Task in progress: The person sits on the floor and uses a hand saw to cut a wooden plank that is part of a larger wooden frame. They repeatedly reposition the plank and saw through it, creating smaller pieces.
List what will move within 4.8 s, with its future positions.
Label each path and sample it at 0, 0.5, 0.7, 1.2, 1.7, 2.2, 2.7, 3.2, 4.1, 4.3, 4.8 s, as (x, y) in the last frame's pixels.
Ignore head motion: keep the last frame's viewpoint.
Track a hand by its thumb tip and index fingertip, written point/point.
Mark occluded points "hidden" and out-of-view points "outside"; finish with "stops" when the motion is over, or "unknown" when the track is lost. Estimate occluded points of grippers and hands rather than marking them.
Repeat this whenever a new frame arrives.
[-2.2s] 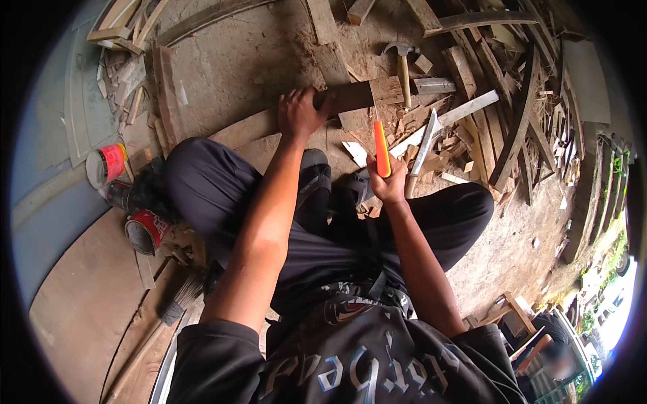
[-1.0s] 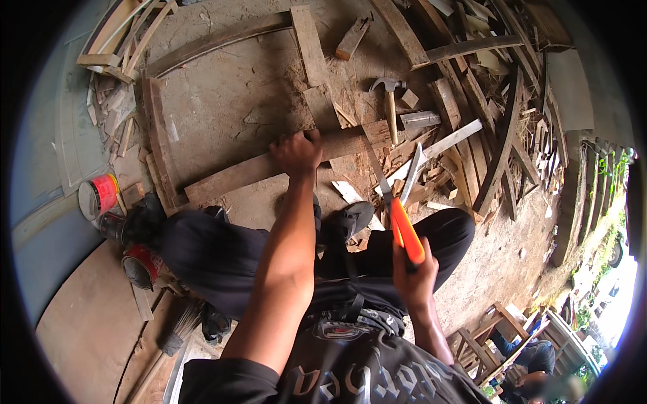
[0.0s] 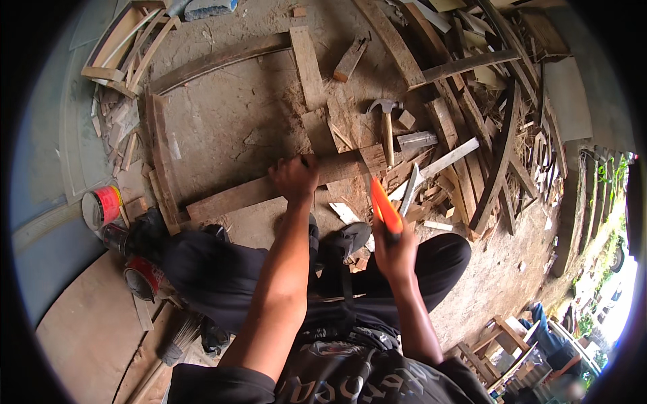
hand saw with orange handle: (374, 182) (363, 163) (379, 221) (369, 177) (363, 162) (370, 193) (378, 218) (379, 219) (373, 195) (374, 201) (378, 228)
right hand: (375, 221)/(383, 222) (367, 211)/(373, 213) (389, 272)/(393, 274) (372, 219)/(376, 218) (359, 200)/(364, 204) (367, 234)/(372, 237) (385, 270)/(385, 271) (382, 264)/(384, 266) (373, 235)/(376, 243) (372, 240)/(377, 244) (380, 277)/(386, 287)

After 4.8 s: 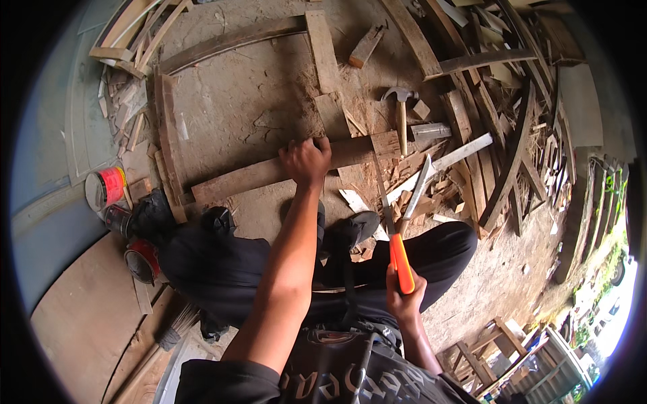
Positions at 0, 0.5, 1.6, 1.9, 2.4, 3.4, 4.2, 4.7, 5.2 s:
hand saw with orange handle: (389, 216) (387, 174) (388, 190) (392, 210) (383, 173) (386, 212) (388, 221) (393, 223) (385, 157)
right hand: (389, 267)/(394, 279) (382, 215)/(387, 223) (386, 237)/(387, 246) (392, 256)/(392, 260) (379, 218)/(383, 226) (384, 250)/(384, 250) (388, 259)/(386, 258) (393, 263)/(392, 263) (382, 211)/(385, 216)

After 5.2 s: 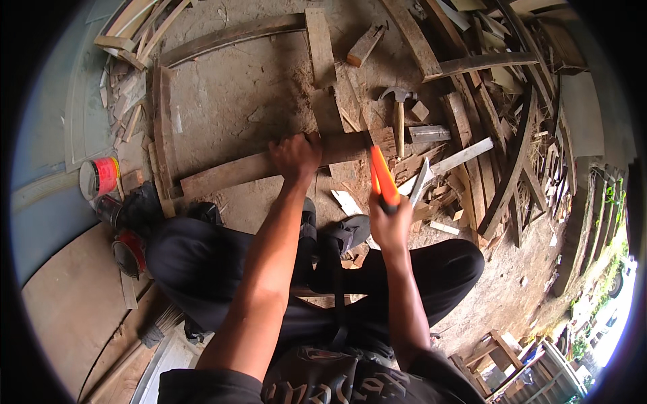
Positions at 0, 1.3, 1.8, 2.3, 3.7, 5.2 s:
hand saw with orange handle: (376, 154) (368, 159) (377, 218) (383, 229) (369, 143) (417, 160)
right hand: (373, 212)/(375, 217) (371, 206)/(372, 213) (375, 262)/(375, 261) (384, 279)/(384, 282) (367, 196)/(368, 204) (393, 231)/(393, 228)

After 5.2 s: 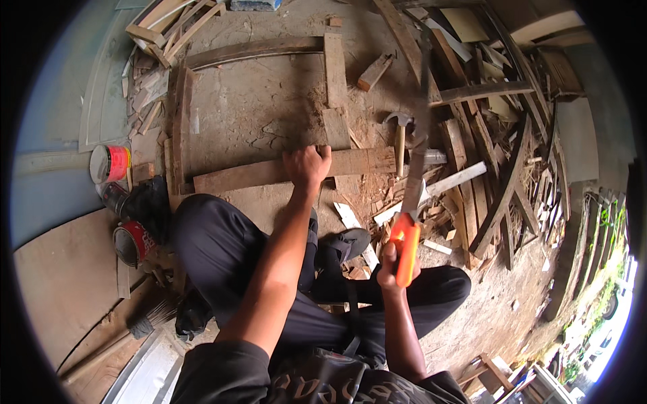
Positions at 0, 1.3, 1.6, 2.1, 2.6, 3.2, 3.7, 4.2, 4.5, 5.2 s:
hand saw with orange handle: (416, 177) (419, 218) (413, 221) (403, 219) (381, 213) (376, 216) (375, 226) (376, 216) (376, 219) (381, 207)
long brown wooden plank: (296, 168) (312, 171) (298, 170) (309, 173) (300, 171) stops
left hand: (325, 144)/(312, 154) (338, 176)/(341, 151) (326, 178)/(330, 152) (357, 177)/(351, 153) (365, 168)/(357, 160) (368, 168)/(357, 159) (371, 169)/(359, 161) (369, 165)/(356, 157) (369, 166)/(357, 159) (359, 184)/(351, 160)
right hand: (391, 238)/(391, 237) (398, 262)/(394, 272) (394, 264)/(389, 270) (387, 269)/(385, 266) (370, 249)/(372, 262) (367, 254)/(367, 260) (369, 266)/(367, 270) (369, 264)/(369, 269) (370, 266)/(369, 269) (374, 249)/(376, 239)

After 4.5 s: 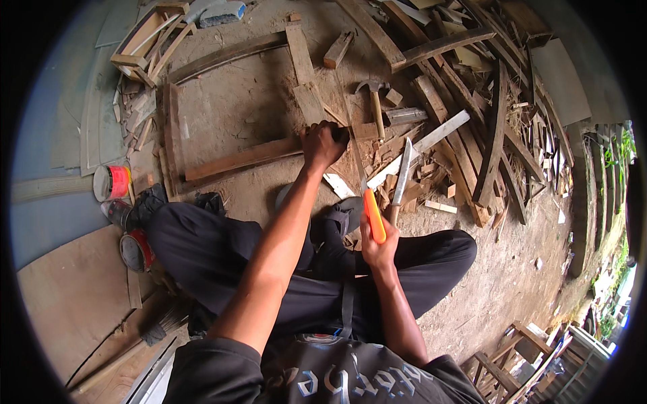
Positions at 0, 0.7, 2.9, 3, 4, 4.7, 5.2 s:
hand saw with orange handle: (361, 174) (361, 158) (362, 167) (361, 172) (359, 142) (358, 165) (401, 172)
left hand: (347, 130)/(335, 127) (341, 150)/(330, 129) (347, 151)/(335, 133) (346, 150)/(334, 133) (345, 146)/(333, 132) (346, 151)/(334, 132) (342, 154)/(332, 125)
right hand: (364, 222)/(365, 228) (363, 201)/(365, 193) (364, 220)/(365, 226) (363, 222)/(364, 227) (364, 192)/(363, 196) (357, 213)/(360, 220) (387, 218)/(388, 220)

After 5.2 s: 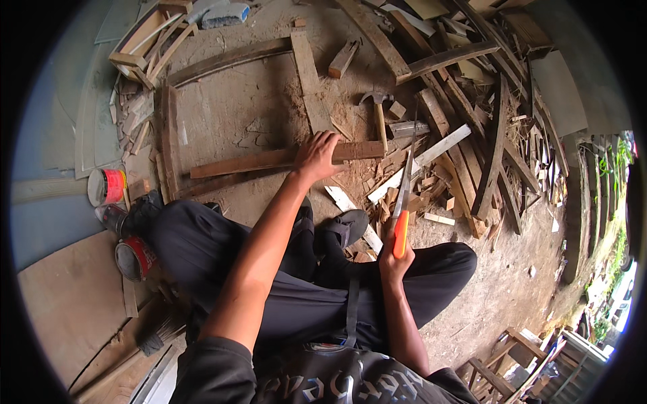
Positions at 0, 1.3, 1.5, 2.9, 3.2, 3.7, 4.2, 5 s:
hand saw with orange handle: (405, 187) (404, 172) (404, 172) (404, 172) (404, 172) (397, 173) (397, 173) (404, 174)
long brown wooden plank: (289, 158) (201, 160) (221, 159) (270, 184) (261, 173) (277, 161) stops
short wooden block: hidden (339, 130) (356, 141) (355, 158) stops
left hand: (345, 166)/(337, 136) (207, 181)/(187, 173) (221, 181)/(202, 169) (254, 197)/(265, 148) (257, 191)/(268, 143) (277, 162)/(290, 139) (293, 166)/(289, 134) (331, 162)/(316, 126)
right hand: (391, 232)/(391, 233) (333, 164)/(348, 161) (348, 174)/(368, 169) (402, 201)/(403, 152) (383, 191)/(387, 146) (378, 217)/(386, 203) (368, 212)/(386, 205) (393, 210)/(390, 210)

